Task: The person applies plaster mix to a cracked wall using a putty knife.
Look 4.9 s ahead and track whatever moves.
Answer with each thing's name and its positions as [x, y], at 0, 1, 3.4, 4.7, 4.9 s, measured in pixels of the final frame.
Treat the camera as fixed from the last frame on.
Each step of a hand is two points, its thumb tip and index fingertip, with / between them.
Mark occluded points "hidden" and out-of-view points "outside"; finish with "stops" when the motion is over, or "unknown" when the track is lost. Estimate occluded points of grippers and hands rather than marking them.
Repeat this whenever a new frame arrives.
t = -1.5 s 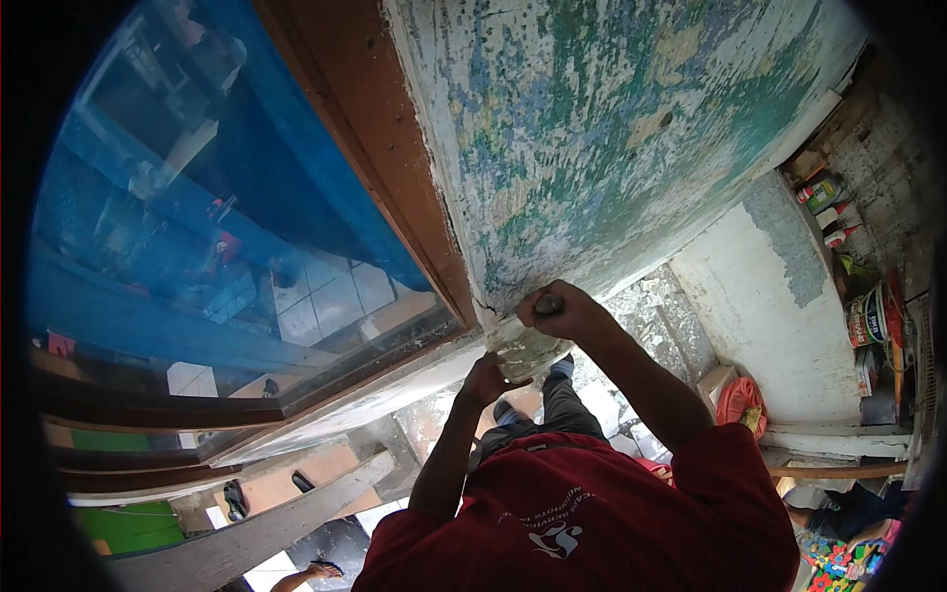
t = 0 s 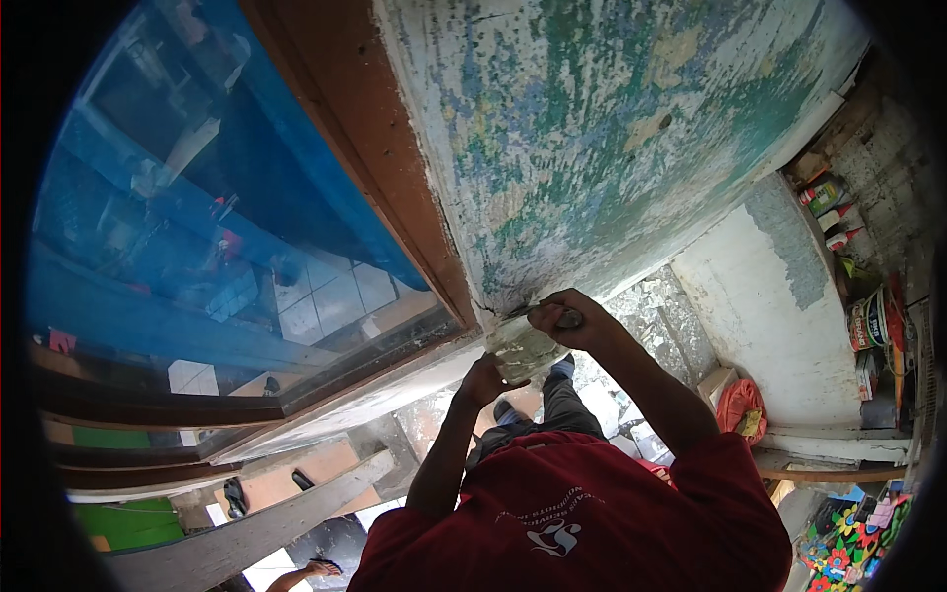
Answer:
right hand: [546, 303]/[544, 305] [539, 313]/[535, 314] [524, 301]/[524, 299] [534, 308]/[533, 306] [546, 298]/[545, 295]

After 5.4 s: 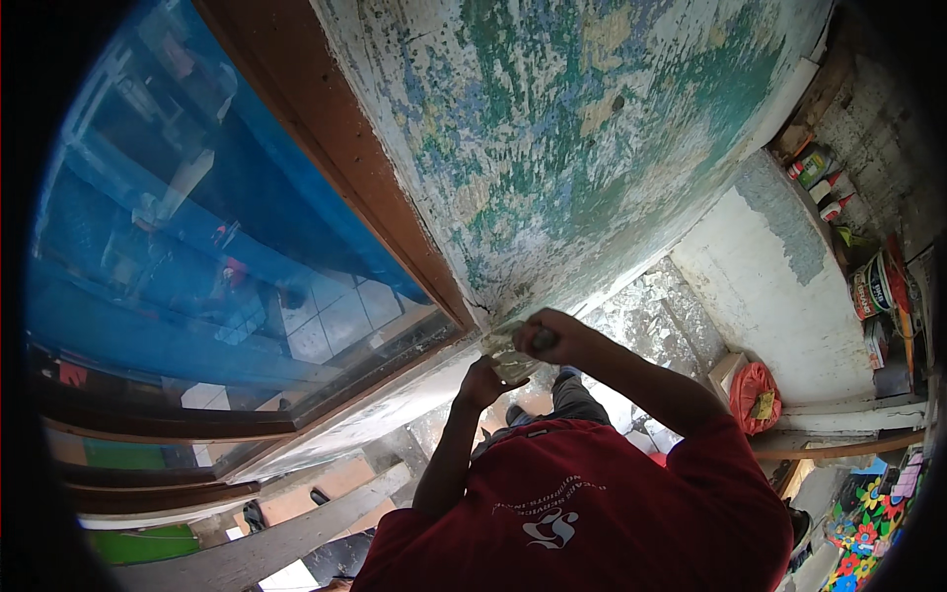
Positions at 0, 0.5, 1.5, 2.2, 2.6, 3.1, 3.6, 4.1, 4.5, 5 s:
putty knife: [531, 334] [538, 322] [527, 340] [532, 339] [531, 357] [492, 359] [512, 367] [513, 350] [523, 332] [524, 300]
clear plastic tub of plaster mix: [509, 355] [515, 350] [511, 356] [516, 355] [520, 338] [525, 340] [530, 341] [531, 338] [513, 354] [519, 352]
left hand: [493, 355]/[511, 346] [494, 357]/[513, 347] [495, 357]/[513, 347] [503, 358]/[518, 344] [499, 361]/[513, 345] [498, 373]/[502, 365] [494, 370]/[502, 364] [489, 366]/[501, 358] [497, 360]/[515, 346] [500, 362]/[518, 347]
right hand: [524, 323]/[518, 325] [537, 311]/[532, 313] [523, 333]/[522, 336] [526, 331]/[526, 333] [527, 344]/[522, 354] [489, 349]/[484, 354] [509, 352]/[503, 356] [511, 344]/[507, 346] [520, 323]/[515, 328] [523, 284]/[520, 287]

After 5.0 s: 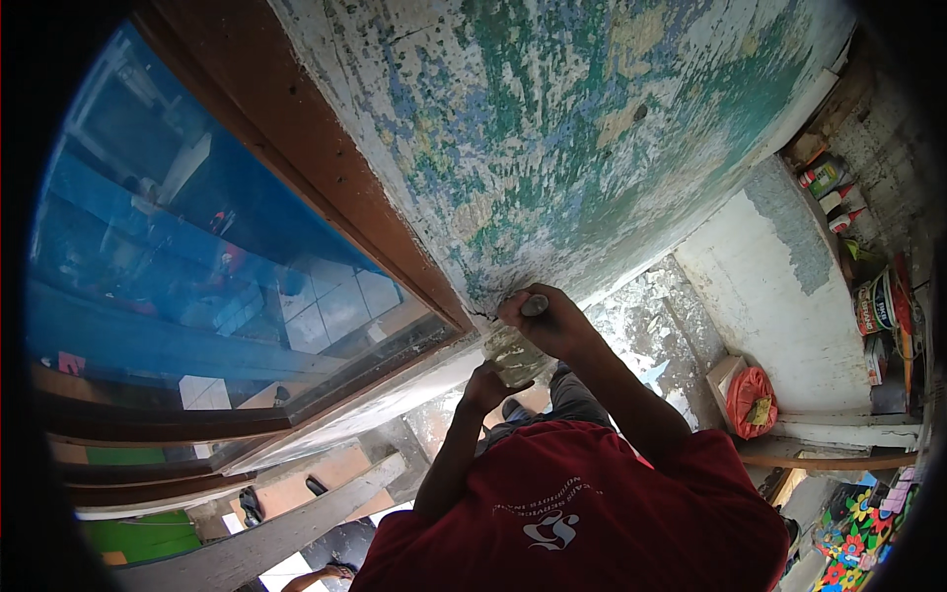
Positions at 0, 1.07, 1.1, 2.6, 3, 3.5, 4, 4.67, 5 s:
putty knife: [525, 306] [533, 323] [534, 323] [541, 362] [552, 362] [576, 375] [600, 349] [584, 334] [580, 337]
clear plastic tub of plaster mix: [518, 354] [511, 355] [512, 356] [513, 355] [509, 356] [537, 374] [556, 365] stops
left hand: [498, 364]/[517, 348] [498, 363]/[513, 349] [494, 361]/[511, 348] [492, 362]/[516, 350] [488, 376]/[505, 352] [524, 403]/[521, 357] [555, 411]/[537, 366] [547, 411]/[530, 366] [548, 411]/[528, 365]
right hand: [525, 290]/[521, 292] [538, 307]/[531, 308] [540, 307]/[532, 308] [541, 350]/[529, 350] [570, 365]/[543, 362] [593, 395]/[583, 374] [610, 372]/[607, 325] [589, 372]/[596, 322] [581, 370]/[591, 323]

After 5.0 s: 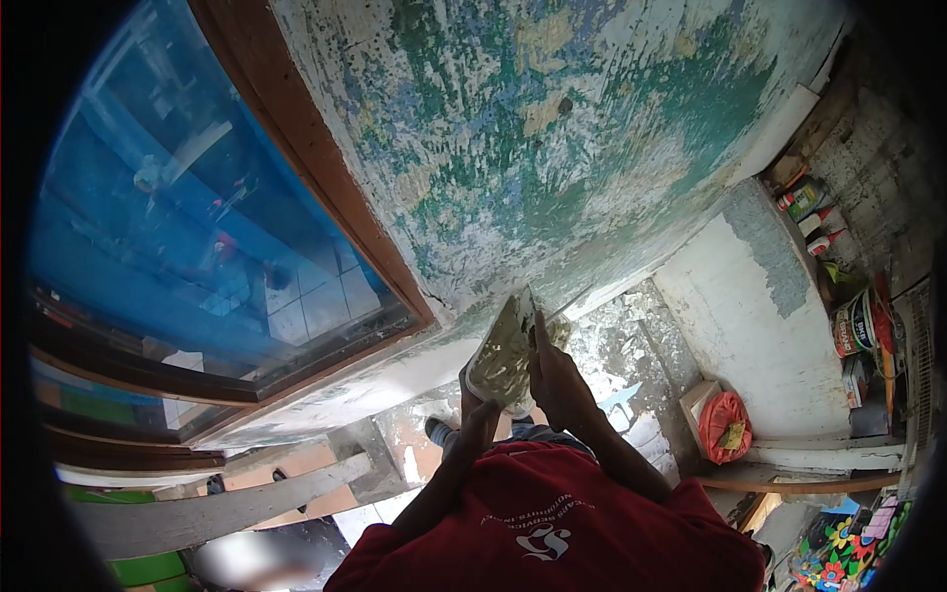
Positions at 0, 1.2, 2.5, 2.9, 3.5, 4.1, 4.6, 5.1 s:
putty knife: [531, 329] [542, 359] [479, 354] [462, 354] [440, 293] [485, 323] [491, 351] [493, 371]
clear plastic tub of plaster mix: [503, 355] [505, 354] [459, 353] [461, 347] [461, 350] [468, 344] [470, 342] [477, 357]
left hand: [496, 400]/[483, 356] [494, 381]/[481, 347] [431, 356]/[456, 347] [434, 345]/[457, 343] [438, 339]/[463, 340] [442, 343]/[463, 340] [437, 342]/[464, 339] [452, 372]/[455, 350]
right hand: [530, 361]/[543, 316] [549, 362]/[545, 337] [480, 339]/[475, 328] [453, 345]/[457, 336] [450, 275]/[438, 280] [487, 302]/[475, 308] [479, 352]/[481, 350] [507, 390]/[502, 354]

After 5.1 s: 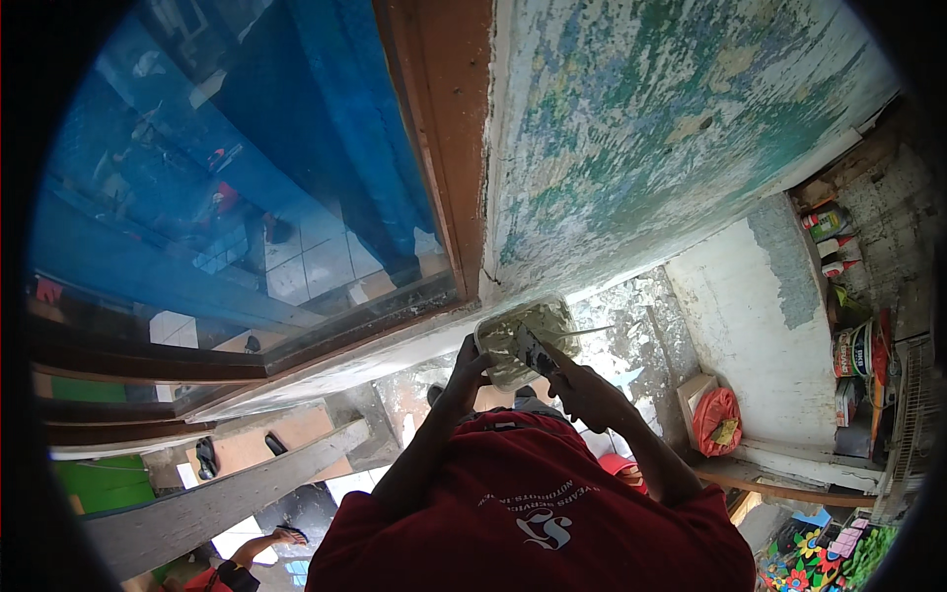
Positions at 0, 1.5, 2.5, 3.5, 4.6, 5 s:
putty knife: [542, 361] [546, 375] [552, 366] [535, 367] [540, 360] [543, 328]
left hand: [495, 358]/[493, 331] [506, 377]/[493, 346] [503, 374]/[493, 336] [491, 374]/[484, 338] [471, 352]/[477, 330] [464, 330]/[484, 330]
right hand: [557, 382]/[551, 343] [563, 389]/[554, 359] [563, 389]/[557, 349] [546, 386]/[539, 354] [548, 377]/[539, 338] [555, 341]/[535, 318]

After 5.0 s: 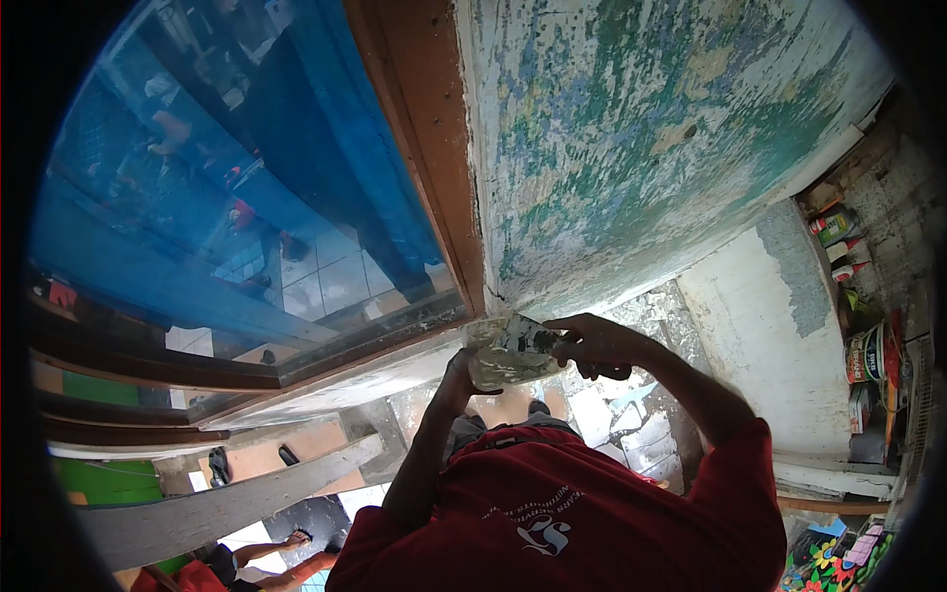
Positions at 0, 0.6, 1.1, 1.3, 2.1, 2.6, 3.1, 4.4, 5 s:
putty knife: [547, 342] [551, 302] [558, 295] [559, 317] [557, 307] [554, 302] [562, 317] [566, 270] [555, 275]
clear plastic tub of plaster mix: [512, 355] [517, 348] [519, 345] [519, 347] [520, 346] [520, 345] [523, 348] [530, 343] [531, 344]
left hand: [472, 344]/[493, 345] [467, 333]/[496, 335] [468, 332]/[499, 332] [469, 332]/[502, 335] [469, 333]/[500, 335] [473, 341]/[497, 334] [477, 345]/[502, 339] [495, 343]/[514, 331] [485, 337]/[510, 331]
right hand: [558, 353]/[540, 332] [548, 301]/[538, 310] [566, 288]/[562, 305] [555, 317]/[554, 330] [576, 324]/[558, 307] [582, 310]/[560, 299] [600, 318]/[564, 311] [591, 280]/[556, 276] [574, 283]/[540, 280]

